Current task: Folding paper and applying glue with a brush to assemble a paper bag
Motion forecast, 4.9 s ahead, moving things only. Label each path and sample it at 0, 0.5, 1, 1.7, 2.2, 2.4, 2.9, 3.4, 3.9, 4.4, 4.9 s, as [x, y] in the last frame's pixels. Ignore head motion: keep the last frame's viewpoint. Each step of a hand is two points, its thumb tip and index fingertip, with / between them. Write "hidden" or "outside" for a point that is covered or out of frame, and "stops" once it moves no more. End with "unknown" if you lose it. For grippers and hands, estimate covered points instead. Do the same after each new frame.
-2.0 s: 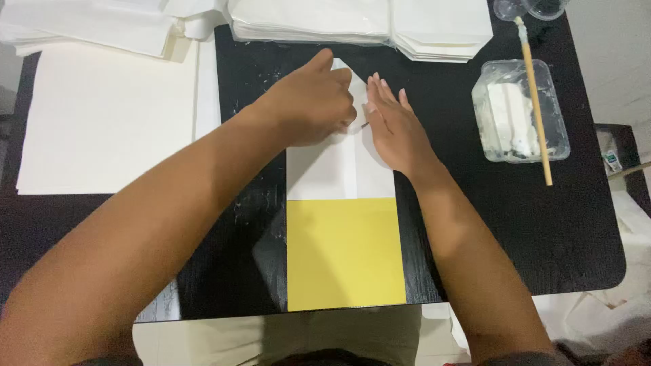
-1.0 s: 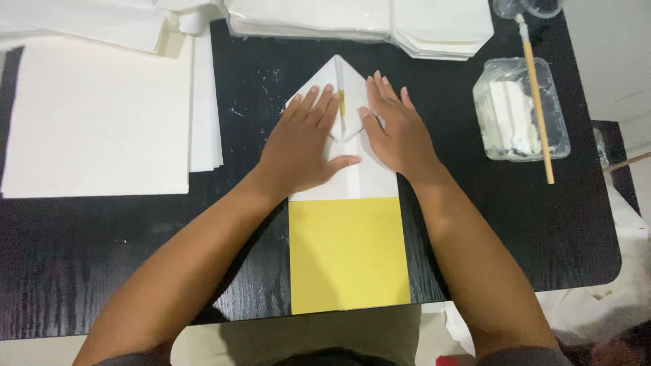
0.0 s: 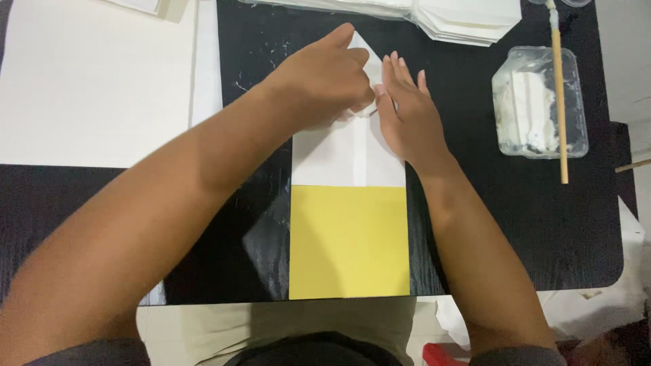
left hand: [344, 91]/[335, 109] [366, 137]/[378, 83] [369, 159]/[353, 91] [345, 98]/[336, 98] [353, 129]/[368, 44] [350, 136]/[370, 45] [351, 138]/[371, 45] [352, 142]/[372, 44] [353, 139]/[371, 39] [335, 146]/[334, 104] [366, 82]/[369, 41]
right hand: [381, 92]/[384, 59] [378, 91]/[384, 59] [374, 98]/[383, 60] [348, 125]/[364, 63] [348, 132]/[374, 58] [374, 108]/[409, 47] [388, 93]/[429, 40] [367, 116]/[410, 48] [349, 119]/[375, 68] [341, 127]/[373, 72] [341, 131]/[375, 70]

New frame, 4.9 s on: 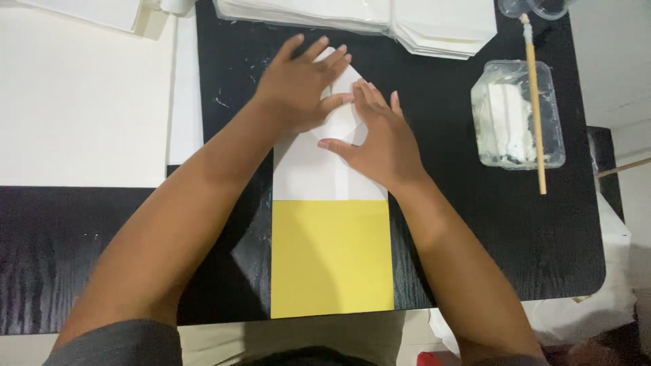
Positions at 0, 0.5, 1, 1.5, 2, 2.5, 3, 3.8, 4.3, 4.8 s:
white and yellow paper bag: [331, 187] [331, 188] [332, 188] [332, 186] [331, 186] [332, 186] [326, 210] [329, 211] [324, 203] [326, 200]
left hand: [348, 97]/[349, 57] [343, 103]/[340, 51] [320, 122]/[315, 70] [314, 153]/[319, 141] [302, 125]/[318, 113] [303, 127]/[317, 122] [320, 146]/[322, 137] [322, 134]/[307, 93] [320, 124]/[306, 87] [309, 120]/[292, 87]
right hand: [323, 146]/[355, 85] [322, 144]/[356, 85] [323, 146]/[354, 86] [360, 129]/[343, 94] [346, 141]/[334, 122] [334, 142]/[332, 145] [342, 133]/[337, 132] [352, 109]/[380, 108] [348, 106]/[376, 104] [350, 116]/[359, 86]

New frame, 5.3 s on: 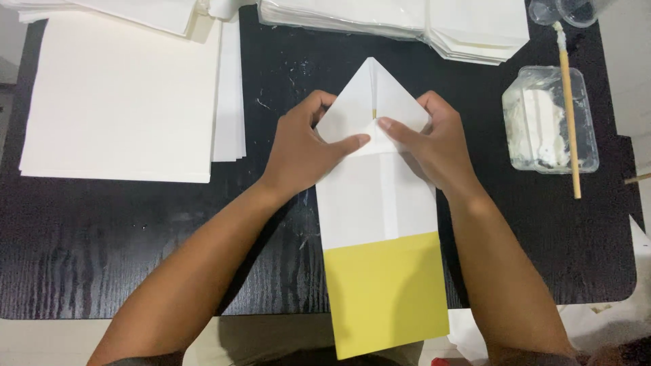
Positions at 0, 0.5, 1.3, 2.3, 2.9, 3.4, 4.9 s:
white and yellow paper bag: [378, 211] [383, 205] [385, 231] [376, 250] [385, 235] [386, 233] [379, 236]
left hand: [361, 139]/[347, 109] [358, 153]/[350, 121] [364, 147]/[356, 150] [351, 140]/[358, 135] [330, 130]/[344, 122] [336, 127]/[347, 121] [355, 150]/[356, 125]
right hand: [384, 130]/[400, 125] [390, 129]/[406, 116] [370, 144]/[393, 138] [344, 169]/[368, 154] [367, 145]/[387, 139] [369, 141]/[391, 138] [385, 129]/[386, 134]

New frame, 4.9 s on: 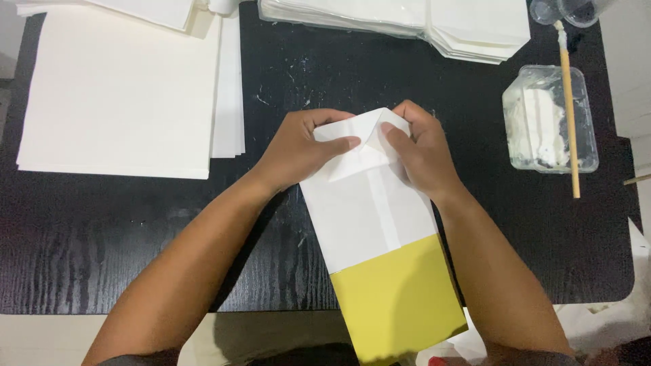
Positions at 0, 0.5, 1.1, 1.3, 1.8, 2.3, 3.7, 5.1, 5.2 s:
white and yellow paper bag: [378, 234] [376, 239] [370, 249] [378, 235] [376, 234] [378, 237] [388, 224] stops
wooden-handled glue brush: [570, 108] [570, 108] [570, 108] [570, 108] [570, 108] [570, 108] [570, 108] outside outside
left hand: [355, 147]/[356, 122] [346, 132]/[355, 126] [346, 142]/[352, 137] [351, 144]/[352, 130] [349, 152]/[349, 133] [355, 156]/[355, 136] [357, 160]/[347, 130] [352, 148]/[355, 130] [354, 147]/[356, 129]
right hand: [385, 126]/[386, 131] [358, 145]/[380, 139] [343, 161]/[364, 153] [365, 140]/[387, 136] [363, 164]/[381, 132] [364, 141]/[384, 137] [420, 103]/[415, 107] outside outside

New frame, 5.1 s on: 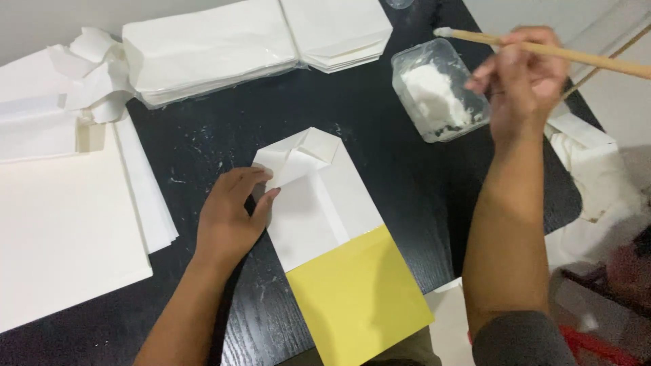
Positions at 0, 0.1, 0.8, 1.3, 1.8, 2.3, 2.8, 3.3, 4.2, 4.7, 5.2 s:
wooden-handled glue brush: [549, 51] [552, 42] [521, 40] [520, 42] [497, 51] [497, 50] [508, 51] [504, 50] [493, 50] [518, 49] [415, 75]
left hand: [271, 192]/[269, 175] [272, 191]/[268, 175] [272, 192]/[269, 175] [271, 193]/[268, 176] [276, 185]/[277, 167] [276, 185]/[280, 170] [283, 190]/[280, 172] [287, 192]/[281, 174] [284, 191]/[281, 173] [289, 193]/[283, 164] [315, 210]/[309, 177]
right hand: [506, 49]/[505, 43] [537, 40]/[525, 44] [499, 40]/[497, 45] [501, 41]/[500, 45] [494, 43]/[492, 50] [491, 46]/[489, 51] [520, 38]/[518, 44] [498, 42]/[494, 48] [476, 52]/[474, 53] [512, 38]/[510, 45] [377, 96]/[381, 93]

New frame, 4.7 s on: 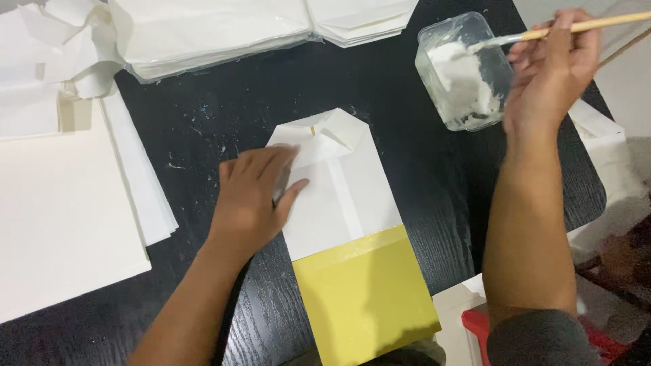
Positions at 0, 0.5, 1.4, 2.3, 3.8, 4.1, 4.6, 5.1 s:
wooden-handled glue brush: [570, 27] [457, 55] [396, 80] [409, 81] [397, 84] [416, 78] [404, 79] [380, 83]
left hand: [302, 184]/[295, 152] [330, 204]/[326, 169] [358, 233]/[346, 189] [359, 231]/[349, 196] [357, 236]/[351, 197] [360, 234]/[351, 198] [359, 231]/[354, 195] [320, 188]/[323, 174]
right hand: [564, 14]/[559, 23] [405, 77]/[409, 75] [323, 138]/[329, 133] [326, 151]/[330, 150] [343, 151]/[345, 151] [325, 152]/[328, 143] [357, 125]/[359, 119] [341, 140]/[339, 132]

